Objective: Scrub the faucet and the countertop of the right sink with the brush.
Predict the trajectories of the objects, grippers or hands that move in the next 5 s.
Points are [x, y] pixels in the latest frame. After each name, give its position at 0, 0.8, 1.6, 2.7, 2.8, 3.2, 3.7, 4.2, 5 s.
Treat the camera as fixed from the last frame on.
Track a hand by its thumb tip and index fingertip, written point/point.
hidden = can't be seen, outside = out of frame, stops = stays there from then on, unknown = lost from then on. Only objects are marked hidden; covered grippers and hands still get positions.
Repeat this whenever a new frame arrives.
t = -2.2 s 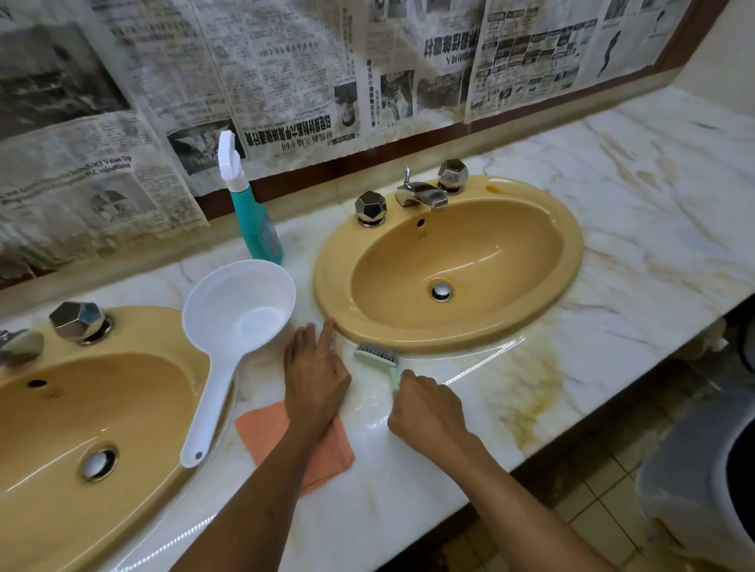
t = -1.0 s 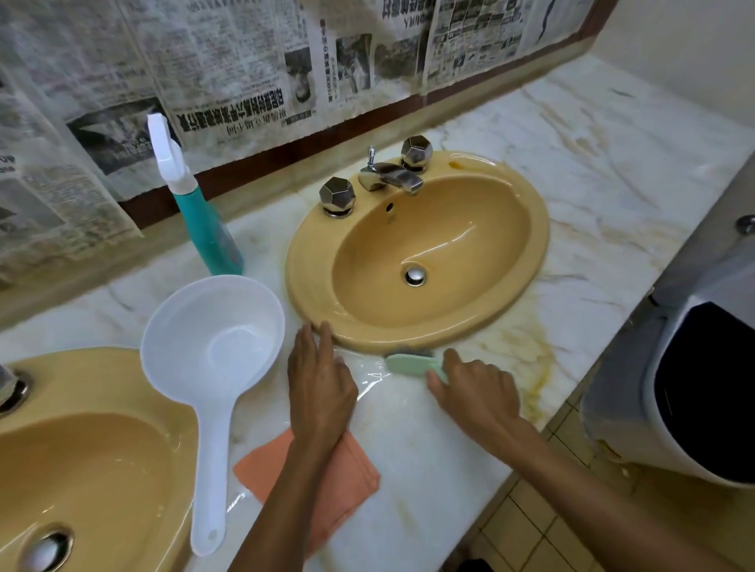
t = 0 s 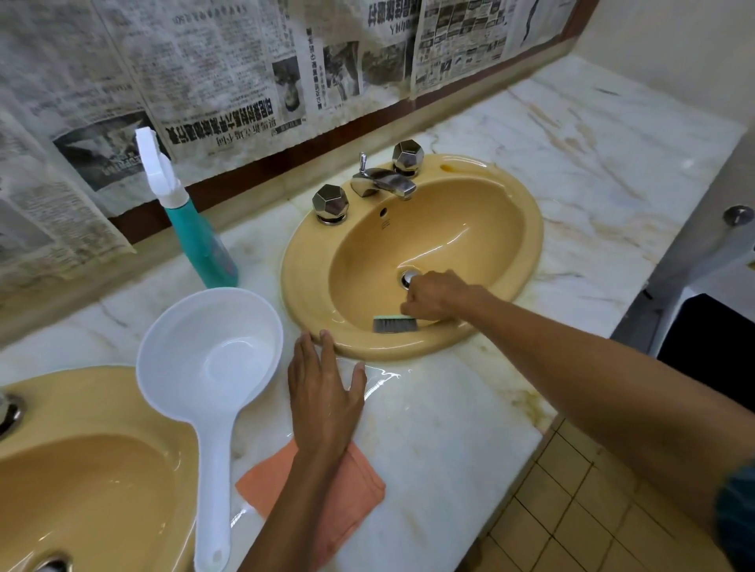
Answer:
light green scrub brush: [402, 323] [389, 325] [412, 322] [445, 321] [409, 340] [441, 372] [406, 384] [431, 344] [400, 371]
left hand: [355, 364]/[320, 337] [348, 360]/[320, 338] [348, 359]/[319, 337] [347, 364]/[320, 340] [348, 365]/[320, 339] [349, 366]/[319, 339] [362, 330]/[373, 323] [373, 327]/[383, 335] [372, 330]/[379, 336]
right hand: [405, 307]/[417, 311] [398, 310]/[410, 304] [414, 304]/[424, 297] [469, 312]/[474, 322] [441, 326]/[447, 340] [457, 374]/[456, 402] [397, 400]/[388, 397] [421, 376]/[421, 372] [403, 397]/[402, 387]

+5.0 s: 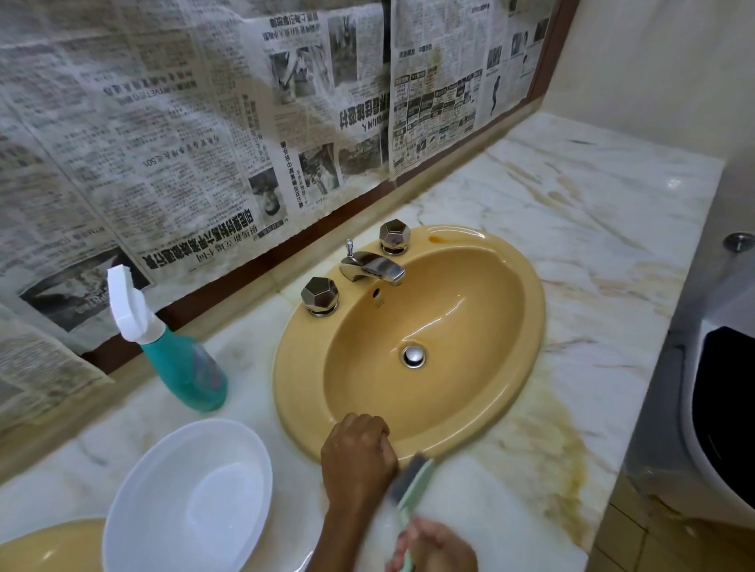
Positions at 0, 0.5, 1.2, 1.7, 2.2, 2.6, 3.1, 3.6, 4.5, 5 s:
light green scrub brush: [410, 492] [465, 468] [420, 504] [438, 480] [470, 402] [475, 399] [478, 403] [447, 482] [503, 427] [491, 442]
left hand: [374, 442]/[383, 445] [375, 444]/[386, 444] [375, 445]/[383, 449] [376, 452]/[384, 452] [374, 449]/[383, 451] [375, 455]/[381, 456] [376, 453]/[381, 455] [371, 444]/[383, 438] [384, 436]/[392, 422] [391, 430]/[394, 420]
right hand: [418, 524]/[414, 518] [442, 496]/[443, 494] [431, 532]/[439, 513] [453, 517]/[463, 516] [466, 390]/[485, 383] [476, 385]/[475, 363] [499, 413]/[501, 424] [473, 477]/[464, 466] [528, 448]/[529, 436] [519, 461]/[540, 461]

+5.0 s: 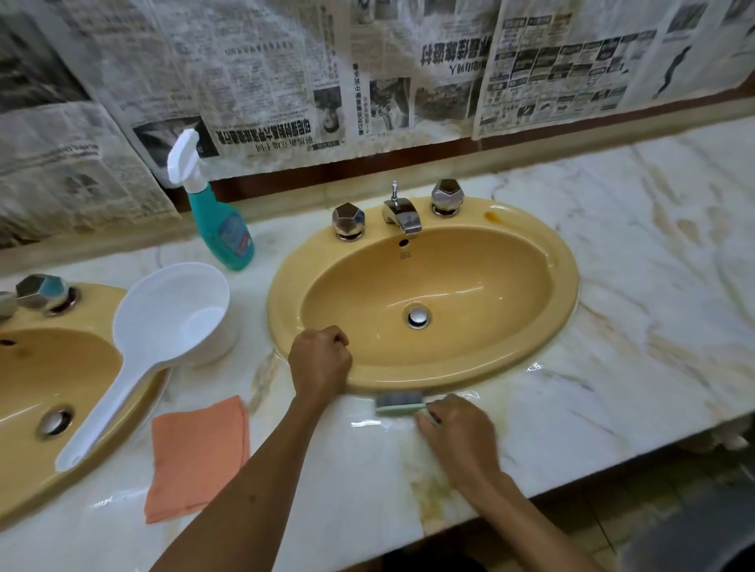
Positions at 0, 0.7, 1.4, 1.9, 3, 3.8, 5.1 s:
light green scrub brush: [407, 405] [449, 365] [396, 358] [438, 354] [417, 354] [419, 358] [402, 403]
left hand: [334, 347]/[346, 345] [331, 351]/[342, 357] [331, 346]/[343, 357] [330, 347]/[341, 358] [346, 346]/[361, 344] [346, 342]/[359, 342] [351, 345]/[362, 353]
right hand: [423, 434]/[437, 443] [459, 359]/[475, 354] [404, 346]/[412, 346] [446, 335]/[456, 340] [424, 337]/[434, 347] [429, 343]/[434, 351] [417, 393]/[419, 392]

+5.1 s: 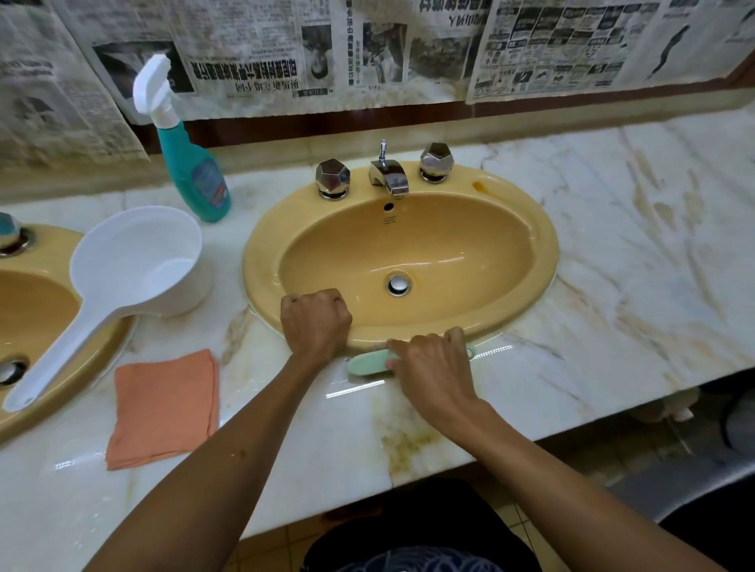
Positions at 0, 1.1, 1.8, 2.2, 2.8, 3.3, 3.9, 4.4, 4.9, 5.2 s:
light green scrub brush: [377, 362] [440, 324] [474, 301] [473, 302] [450, 310] [442, 322] [509, 338] [551, 320] [518, 304] [524, 269]
left hand: [329, 303]/[340, 313] [327, 302]/[339, 309] [326, 302]/[338, 308] [325, 304]/[339, 312] [325, 302]/[339, 311] [330, 300]/[337, 303] [330, 302]/[339, 307] [386, 306]/[395, 311] [412, 309]/[414, 317] [410, 308]/[411, 315]
right hand: [394, 352]/[396, 353] [453, 319]/[457, 319] [478, 290]/[487, 284] [476, 292]/[485, 287] [459, 298]/[463, 296] [465, 311]/[466, 312] [530, 343]/[527, 341] [568, 323]/[577, 330] [537, 299]/[540, 303] [532, 251]/[548, 251]

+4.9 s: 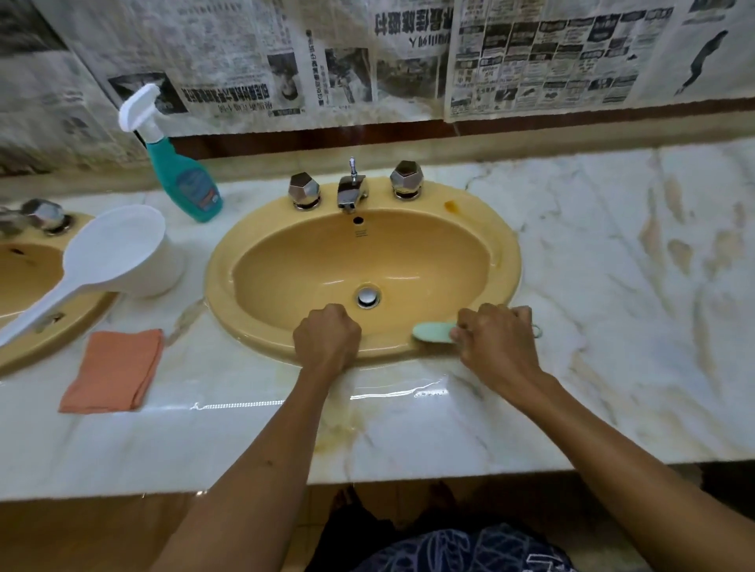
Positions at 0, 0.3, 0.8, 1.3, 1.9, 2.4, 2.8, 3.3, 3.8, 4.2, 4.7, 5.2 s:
light green scrub brush: [442, 333] [464, 296] [420, 318] [381, 326] [408, 320] [385, 328] [390, 326] [342, 356] [400, 373] [430, 366] [444, 340] [478, 305]
left hand: [337, 322]/[343, 329] [337, 320]/[341, 327] [334, 322]/[345, 324] [335, 324]/[345, 323] [319, 325]/[338, 323] [302, 318]/[313, 321] [304, 320]/[313, 325] [305, 320]/[314, 326] [306, 319]/[314, 325] [304, 320]/[314, 323] [303, 321]/[319, 319] [362, 318]/[375, 318]
right hand: [463, 330]/[468, 335] [477, 279]/[488, 281] [422, 307]/[436, 308] [388, 317]/[401, 318] [414, 310]/[423, 310] [388, 316]/[398, 317] [415, 321]/[409, 327] [361, 362]/[359, 364] [421, 371]/[424, 379] [456, 367]/[457, 375] [460, 338]/[466, 349] [493, 292]/[507, 291]

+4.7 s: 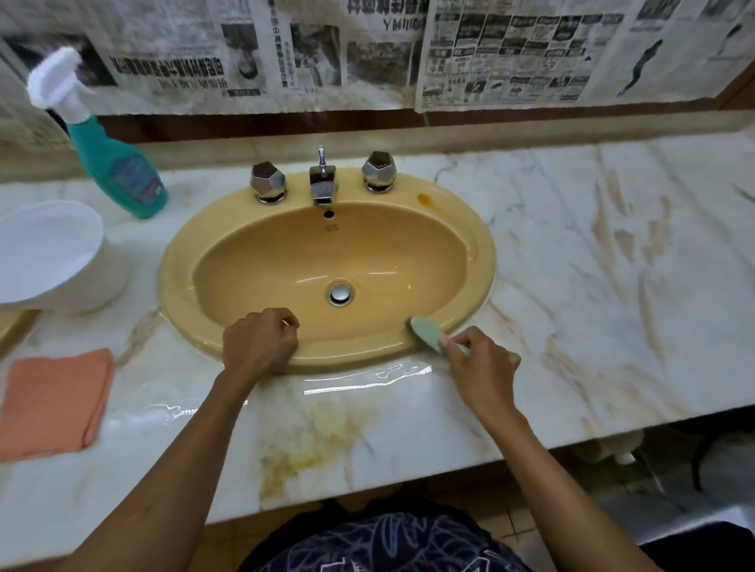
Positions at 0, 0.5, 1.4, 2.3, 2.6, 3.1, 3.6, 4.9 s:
light green scrub brush: [433, 336] [465, 300] [403, 316] [391, 347] [421, 357] [467, 334] [457, 328] [463, 256]
left hand: [281, 327]/[298, 323] [346, 319]/[358, 318] [340, 316]/[345, 323] [348, 323]/[357, 325] [347, 324]/[361, 321] [349, 326]/[362, 323] [361, 321]/[371, 320] [381, 305]/[385, 314]
right hand: [449, 334]/[454, 344] [478, 287]/[492, 286] [413, 306]/[423, 307] [426, 381]/[426, 378] [434, 354]/[441, 359] [487, 343]/[490, 342] [475, 315]/[480, 324] [462, 251]/[451, 248]

